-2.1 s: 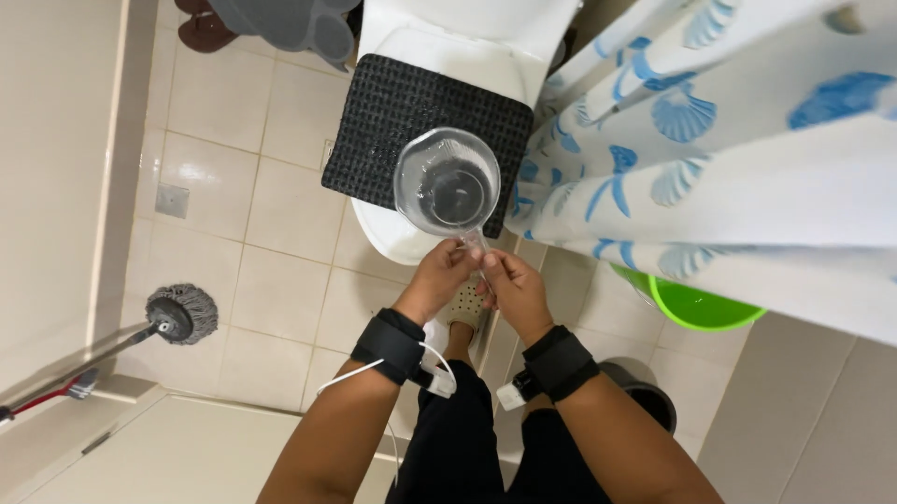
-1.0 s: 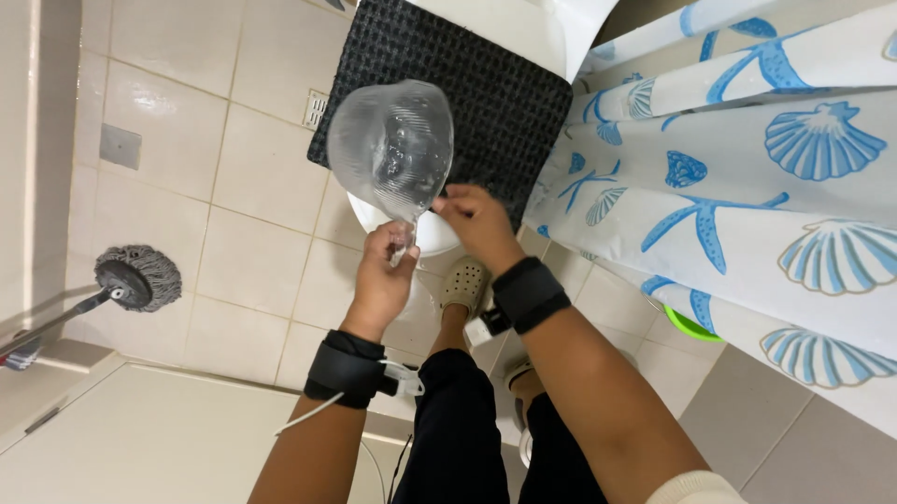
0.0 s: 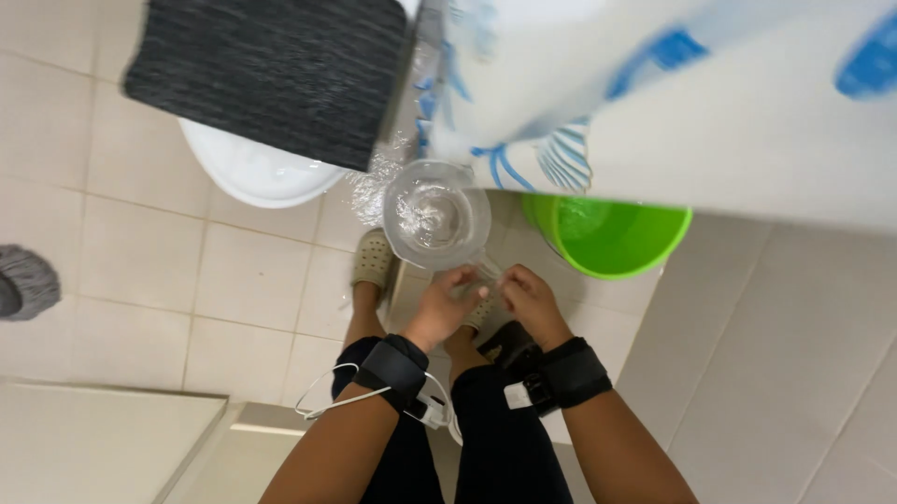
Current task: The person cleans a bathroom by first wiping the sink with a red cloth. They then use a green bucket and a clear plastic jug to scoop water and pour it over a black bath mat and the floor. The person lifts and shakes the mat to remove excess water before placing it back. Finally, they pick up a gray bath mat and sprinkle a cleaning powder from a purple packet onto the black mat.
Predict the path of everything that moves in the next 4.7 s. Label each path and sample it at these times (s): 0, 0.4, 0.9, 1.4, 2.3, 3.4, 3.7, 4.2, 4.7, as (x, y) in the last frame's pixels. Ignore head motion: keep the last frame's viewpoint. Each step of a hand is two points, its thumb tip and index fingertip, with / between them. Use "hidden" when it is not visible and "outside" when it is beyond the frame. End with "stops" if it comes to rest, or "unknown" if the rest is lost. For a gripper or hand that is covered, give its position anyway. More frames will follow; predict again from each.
clear plastic water dipper: (436, 216) (604, 225) (596, 214) (624, 173) (789, 346) (634, 367) (532, 375) (553, 124) (639, 251)
left hand: (483, 290)/(473, 268) (527, 313)/(520, 302) (509, 302)/(500, 298) (612, 217)/(604, 204) outside (676, 365)/(722, 37) (684, 418)/(797, 178) (577, 422)/(685, 182) (244, 158)/(258, 114)
right hand: (502, 287)/(501, 289) (619, 283)/(613, 311) (599, 260)/(604, 267) (639, 225)/(621, 246) (776, 419)/(743, 434) (689, 498)/outside (588, 486)/outside (662, 311)/(608, 363) (704, 373)/(670, 412)

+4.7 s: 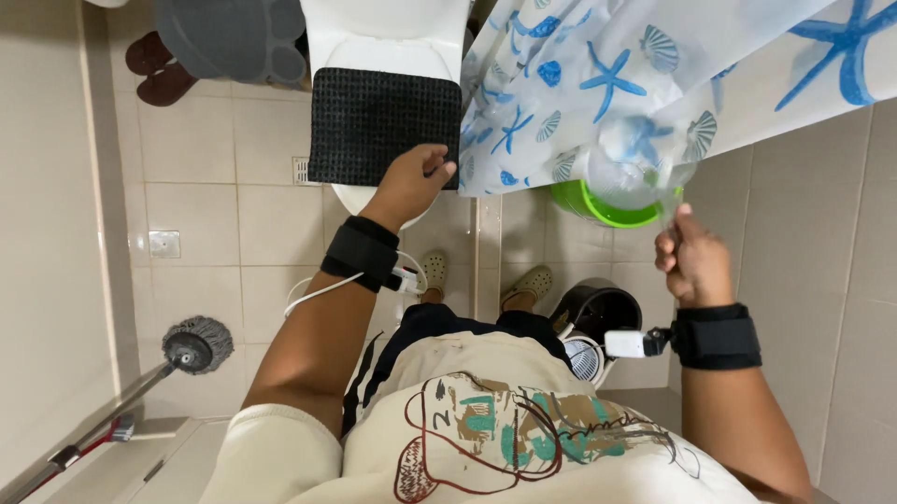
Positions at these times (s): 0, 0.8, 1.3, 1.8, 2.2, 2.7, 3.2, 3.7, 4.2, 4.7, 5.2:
clear plastic water dipper: (639, 161) (648, 112) (563, 207) (604, 161) (589, 183) (497, 167) (467, 119) (454, 142) (576, 243) (627, 195) (619, 175)
left hand: (453, 169)/(445, 151) (459, 187)/(453, 177) (456, 203)/(445, 192) (447, 213)/(437, 201) (412, 225)/(402, 215) (417, 212)/(400, 187) (437, 145)/(423, 115) (423, 167)/(415, 142) (422, 267)/(407, 258) (482, 283)/(471, 277) (447, 307)/(437, 296)
right hand: (685, 205)/(676, 228) (694, 169)/(677, 188) (606, 227)/(602, 246) (636, 202)/(626, 221) (619, 221)/(611, 241) (514, 215)/(520, 226) (489, 204)/(498, 194) (505, 219)/(507, 205) (619, 268)/(627, 271) (680, 231)/(687, 218) (606, 256)/(603, 251)

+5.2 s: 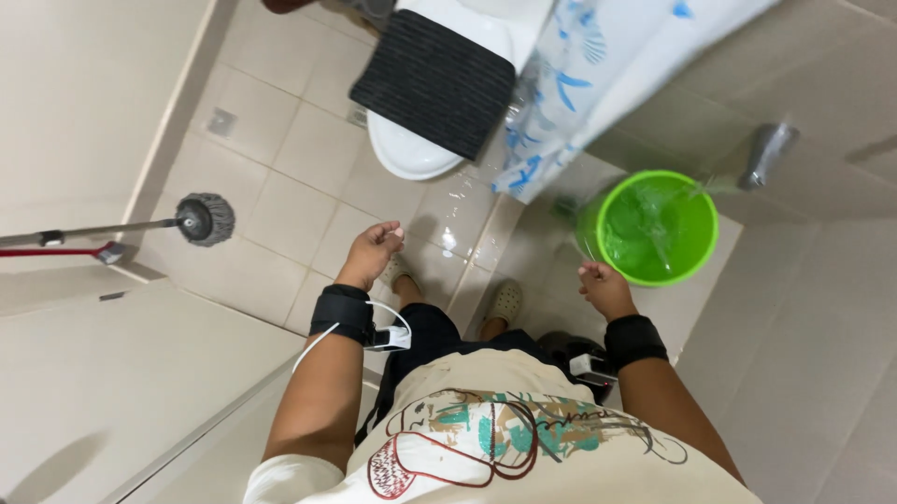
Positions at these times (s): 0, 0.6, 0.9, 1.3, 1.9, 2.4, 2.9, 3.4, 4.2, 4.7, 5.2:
left hand: (400, 232)/(399, 225) (260, 200)/(264, 197) (230, 190)/(236, 187) (164, 118)/(172, 118) outside outside outside outside outside outside outside
right hand: (580, 269)/(581, 267) (425, 172)/(430, 168) (418, 136)/(427, 134) outside outside outside outside outside outside outside outside

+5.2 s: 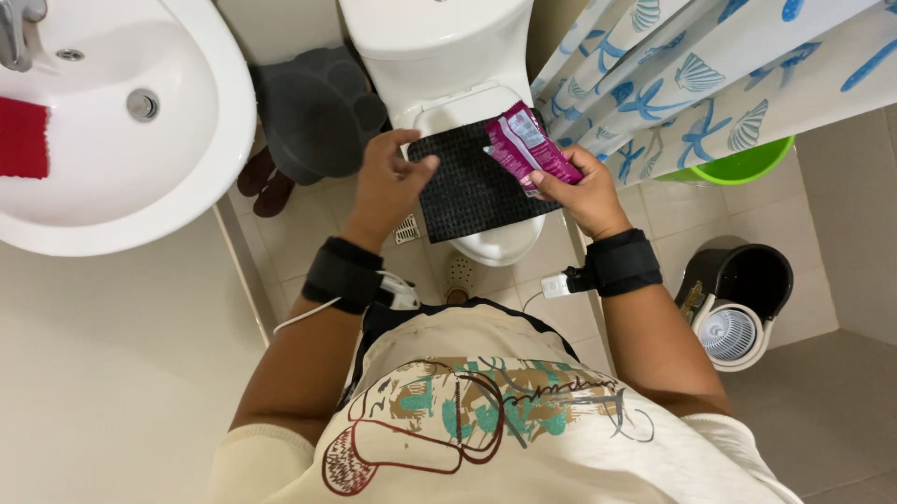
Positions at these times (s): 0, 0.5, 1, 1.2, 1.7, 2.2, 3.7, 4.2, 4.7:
purple cleaning powder packet: (530, 151) (522, 160) (511, 155) (514, 142) (562, 127) (595, 117) (514, 200) (578, 200) (615, 183)
left hand: (432, 164)/(416, 137) (380, 189)/(370, 180) (379, 196)/(372, 189) (382, 194)/(374, 187) (404, 189)/(398, 181) (417, 191)/(413, 182) (412, 213)/(408, 204) (431, 214)/(427, 204) (435, 211)/(430, 201)
right hand: (536, 174)/(545, 167) (520, 189)/(529, 169) (512, 182)/(517, 159) (513, 170)/(519, 147) (554, 154)/(573, 121) (582, 142)/(622, 106) (513, 224)/(523, 173) (574, 221)/(604, 174) (608, 204)/(643, 163)

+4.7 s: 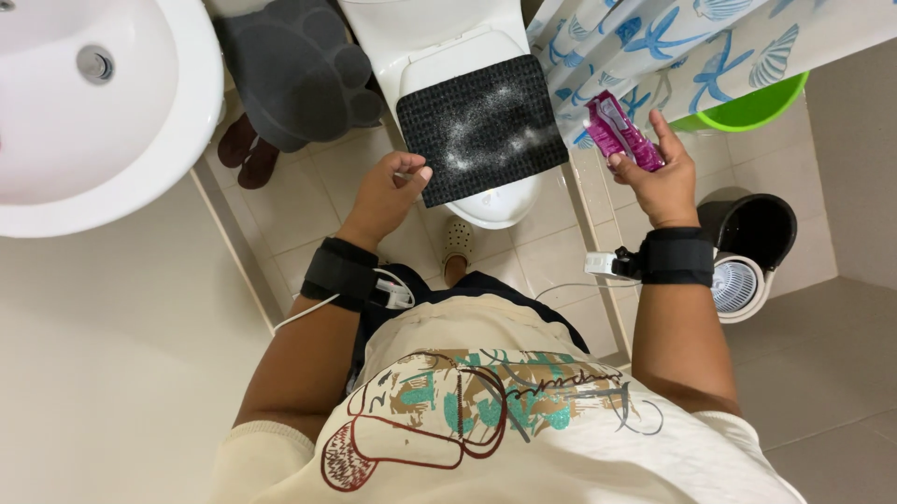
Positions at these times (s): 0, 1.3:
purple cleaning powder packet: (621, 134) (486, 73)
left hand: (428, 174)/(422, 163) (374, 185)/(368, 180)
right hand: (614, 158)/(652, 111) (487, 102)/(512, 37)

